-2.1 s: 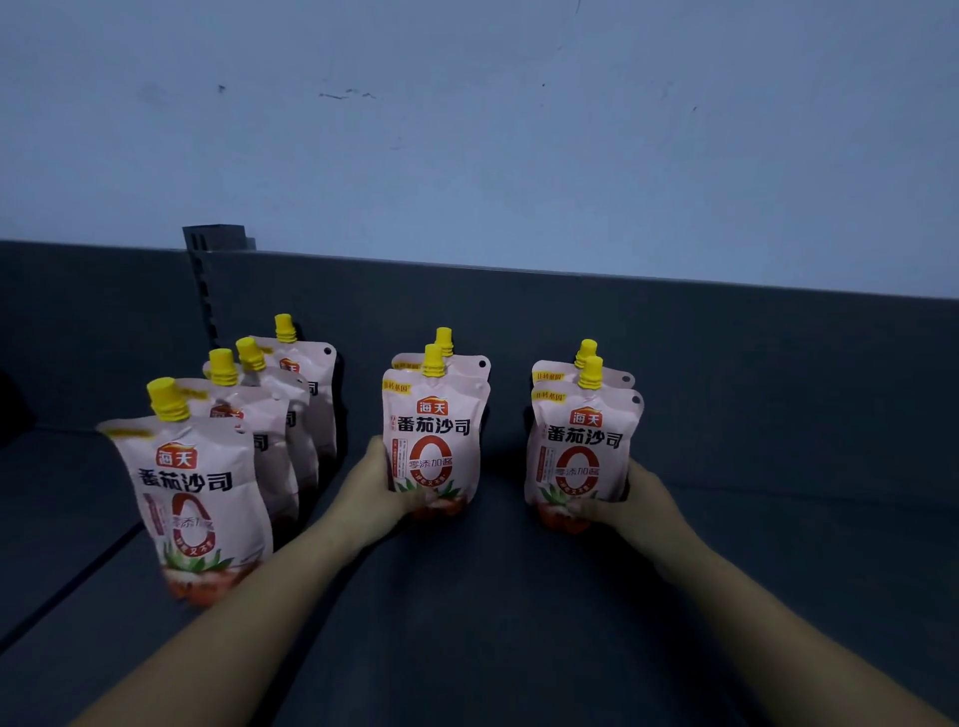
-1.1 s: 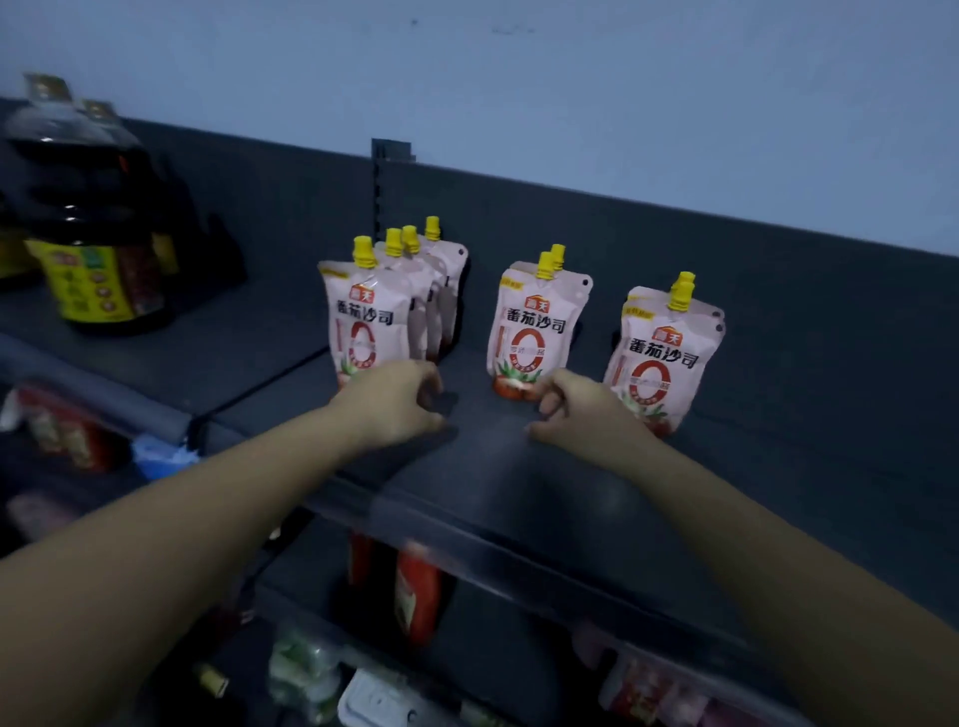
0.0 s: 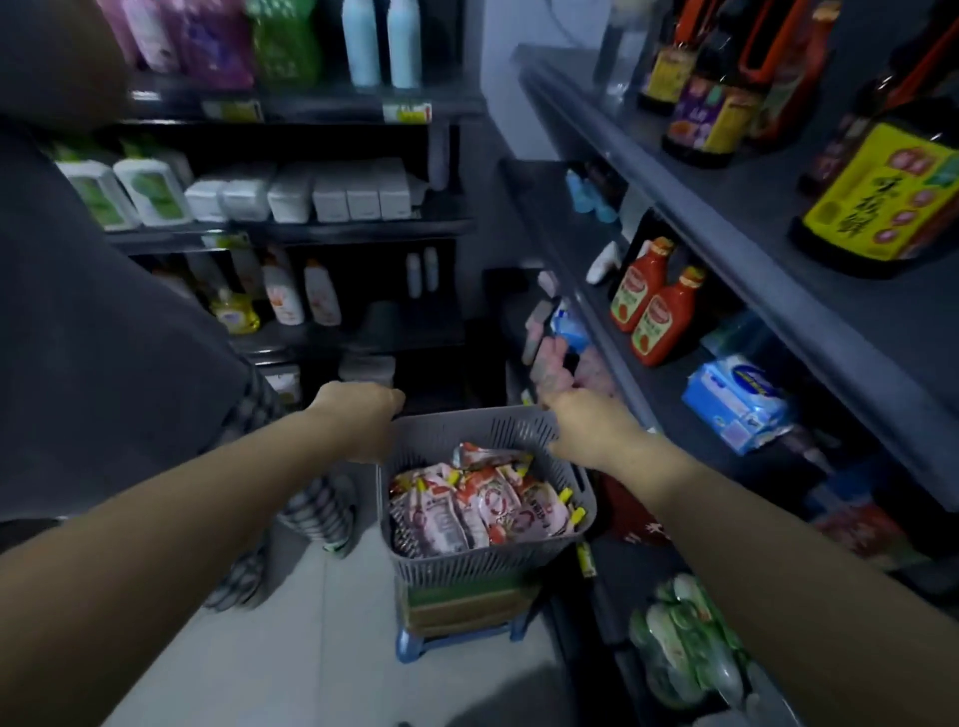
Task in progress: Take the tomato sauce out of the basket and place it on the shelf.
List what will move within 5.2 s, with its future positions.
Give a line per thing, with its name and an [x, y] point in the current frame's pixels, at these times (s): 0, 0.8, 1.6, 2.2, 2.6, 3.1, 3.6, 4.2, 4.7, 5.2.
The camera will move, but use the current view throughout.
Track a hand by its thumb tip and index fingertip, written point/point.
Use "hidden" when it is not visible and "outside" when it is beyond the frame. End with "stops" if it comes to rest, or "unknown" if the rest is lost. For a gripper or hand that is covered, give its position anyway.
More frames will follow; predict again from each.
pink tomato sauce pouch: [441, 519] [441, 519] [437, 507] [449, 481] [452, 487] [449, 473] [465, 340] [550, 65] outside hidden
pink tomato sauce pouch: [536, 513] [536, 513] [520, 516] [513, 507] [501, 493] [507, 468] [520, 354] [696, 101] outside hidden
left hand: [386, 443]/[391, 407] [432, 517]/[425, 503] [470, 524]/[410, 507] [443, 463]/[465, 475] [445, 469]/[466, 484] [463, 473]/[466, 488] [469, 357]/[477, 354] [550, 108]/[561, 87] outside unknown
right hand: [550, 437]/[546, 409] [538, 507]/[531, 498] [534, 540]/[508, 510] [498, 501]/[529, 501] [482, 479]/[499, 500] [497, 474]/[497, 470] [507, 365]/[503, 364] [669, 131]/[675, 110] outside unknown

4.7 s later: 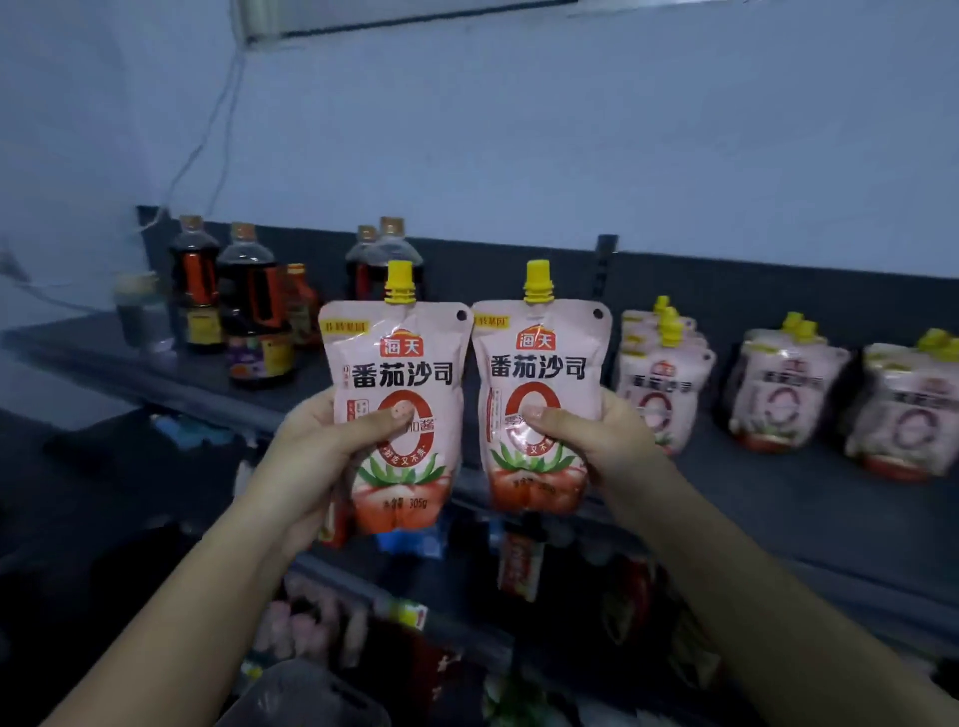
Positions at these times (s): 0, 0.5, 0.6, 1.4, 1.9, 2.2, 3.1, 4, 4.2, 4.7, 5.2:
pink tomato sauce pouch: [399, 412] [847, 457] [871, 462] [817, 408] [814, 410] [813, 409] [815, 411] [831, 404] [831, 404] hidden hidden
pink tomato sauce pouch: [538, 405] outside outside outside outside outside [957, 435] outside outside hidden hidden
left hand: [406, 421]/[413, 397] [836, 470]/[830, 439] [857, 472]/[850, 441] [805, 425]/[799, 399] [783, 452]/[780, 420] [774, 456]/[776, 420] [777, 461]/[760, 424] [720, 473]/[705, 443] [634, 521]/[616, 487] outside outside
right hand: [521, 418]/[521, 394] outside outside [937, 441]/[921, 424] [939, 469]/[949, 439] [942, 471]/[946, 444] [942, 471]/[943, 447] [809, 465]/[811, 450] [739, 484]/[720, 464] [455, 625]/[425, 599] outside

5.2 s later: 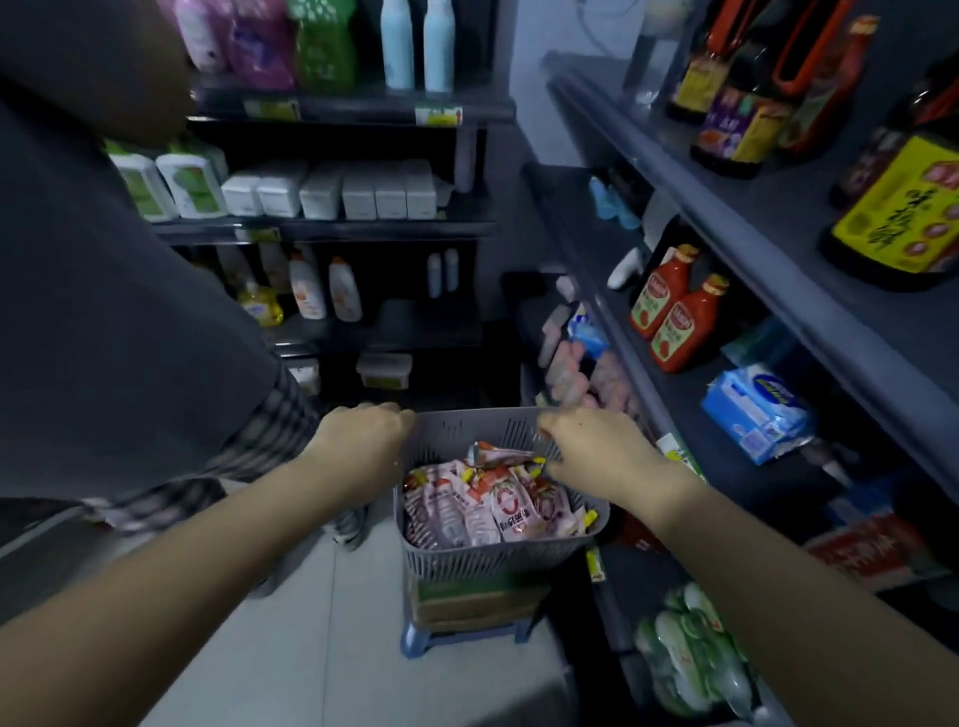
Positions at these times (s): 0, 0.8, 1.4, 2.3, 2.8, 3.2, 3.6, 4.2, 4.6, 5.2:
pink tomato sauce pouch: [445, 517] [445, 517] [443, 512] [439, 513] [442, 502] [450, 493] [450, 493] [457, 458] [484, 371] [526, 197]
pink tomato sauce pouch: [509, 505] [509, 505] [509, 505] [522, 487] [524, 485] [527, 492] [524, 486] [534, 460] [550, 370] [623, 224]
left hand: [388, 440]/[402, 419] [431, 500]/[433, 484] [442, 532]/[423, 496] [465, 505]/[428, 516] [446, 506]/[454, 505] [458, 481]/[465, 481] [461, 489]/[460, 490] [469, 454]/[473, 457] [494, 367]/[502, 377] [539, 192]/[553, 197]
right hand: [548, 448]/[542, 423] [534, 496]/[531, 492] [517, 519]/[526, 502] [529, 484]/[514, 473] [504, 477]/[499, 479] [528, 500]/[531, 501] [506, 487]/[509, 491] [521, 469]/[519, 468] [537, 373]/[537, 368] [602, 215]/[601, 213]

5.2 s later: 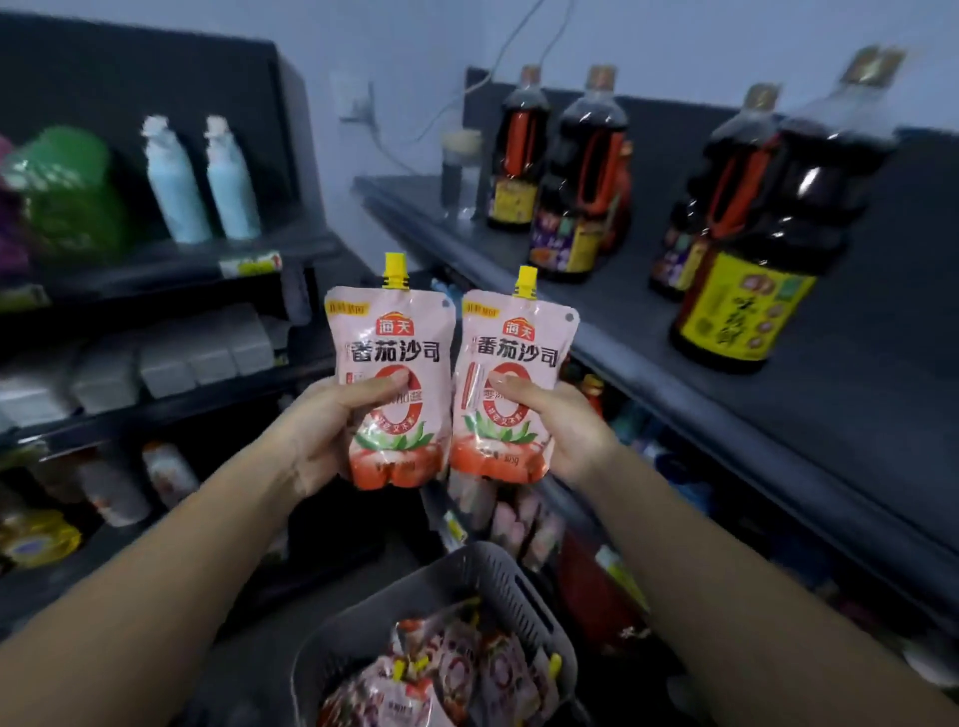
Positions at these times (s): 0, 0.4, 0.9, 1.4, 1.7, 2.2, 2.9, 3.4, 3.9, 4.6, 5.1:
pink tomato sauce pouch: [393, 387] [589, 397] outside hidden outside outside outside outside outside outside outside
pink tomato sauce pouch: [509, 387] [773, 438] hidden hidden hidden hidden hidden hidden hidden hidden hidden
left hand: [408, 385]/[423, 376] [617, 398]/[637, 385] outside unknown
right hand: [485, 385]/[480, 375] [719, 433]/[712, 411] outside unknown

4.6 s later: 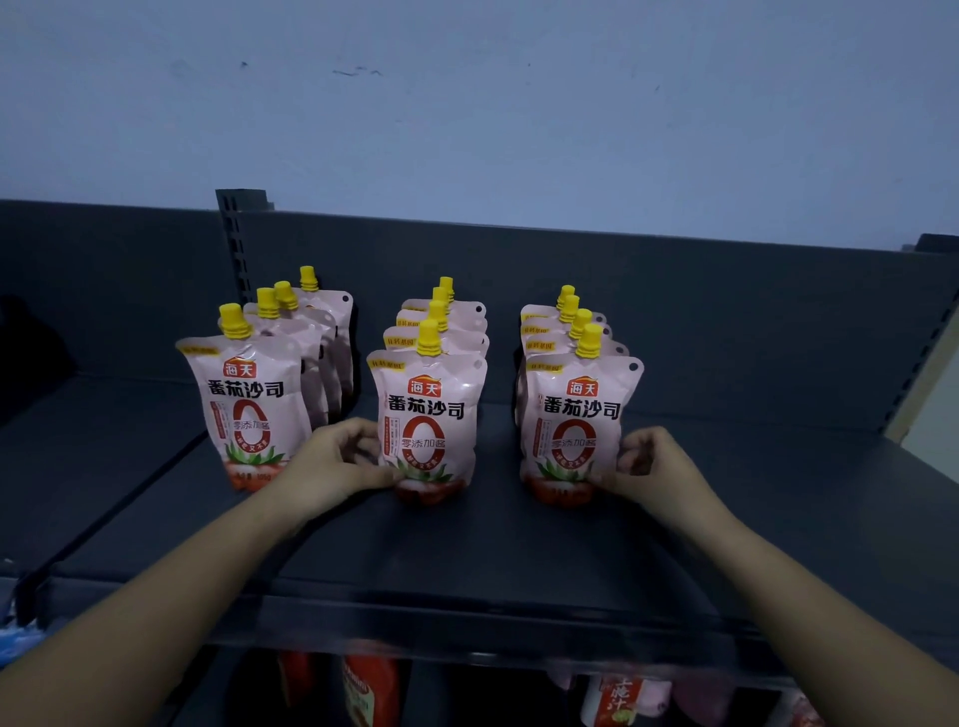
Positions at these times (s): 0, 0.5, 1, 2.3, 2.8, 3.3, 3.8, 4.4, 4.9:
left hand: [399, 481]/[401, 449] [297, 511]/[293, 484] outside outside outside outside outside outside outside
right hand: [585, 474]/[618, 450] [477, 495]/[491, 491] outside outside outside outside outside outside outside

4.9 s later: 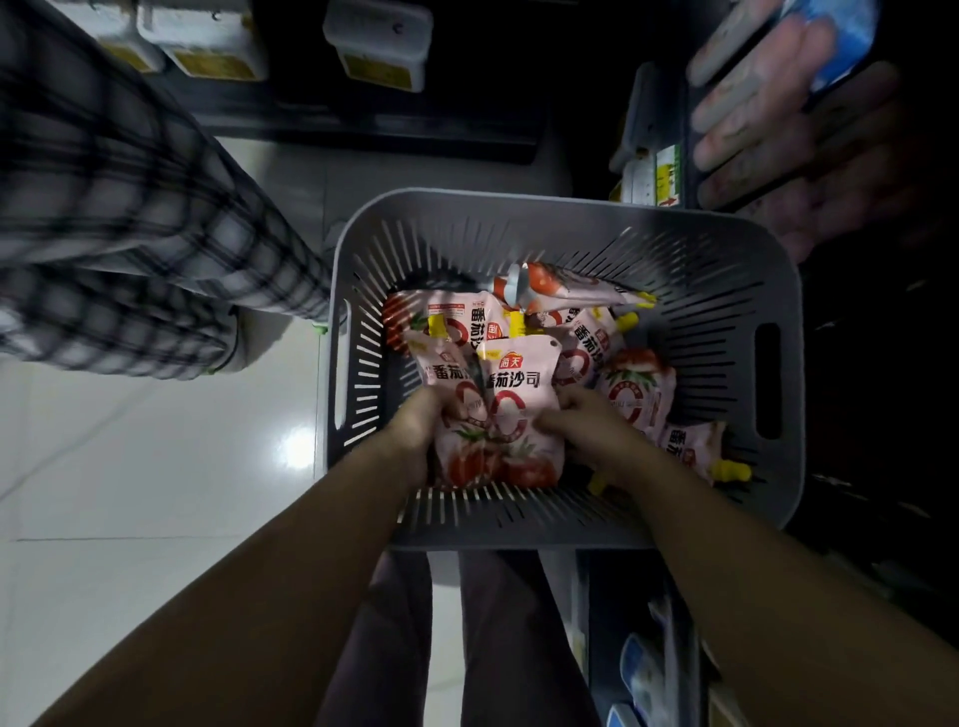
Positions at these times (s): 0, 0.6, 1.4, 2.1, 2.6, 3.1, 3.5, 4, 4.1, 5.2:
pink tomato sauce pouch: [456, 408] [511, 315] hidden hidden hidden hidden hidden hidden hidden hidden
pink tomato sauce pouch: [520, 408] [607, 351] hidden hidden hidden hidden hidden hidden hidden hidden
left hand: [462, 418]/[486, 412] [535, 352]/[567, 328] unknown
right hand: [534, 421]/[536, 418] [578, 396]/[564, 349] unknown

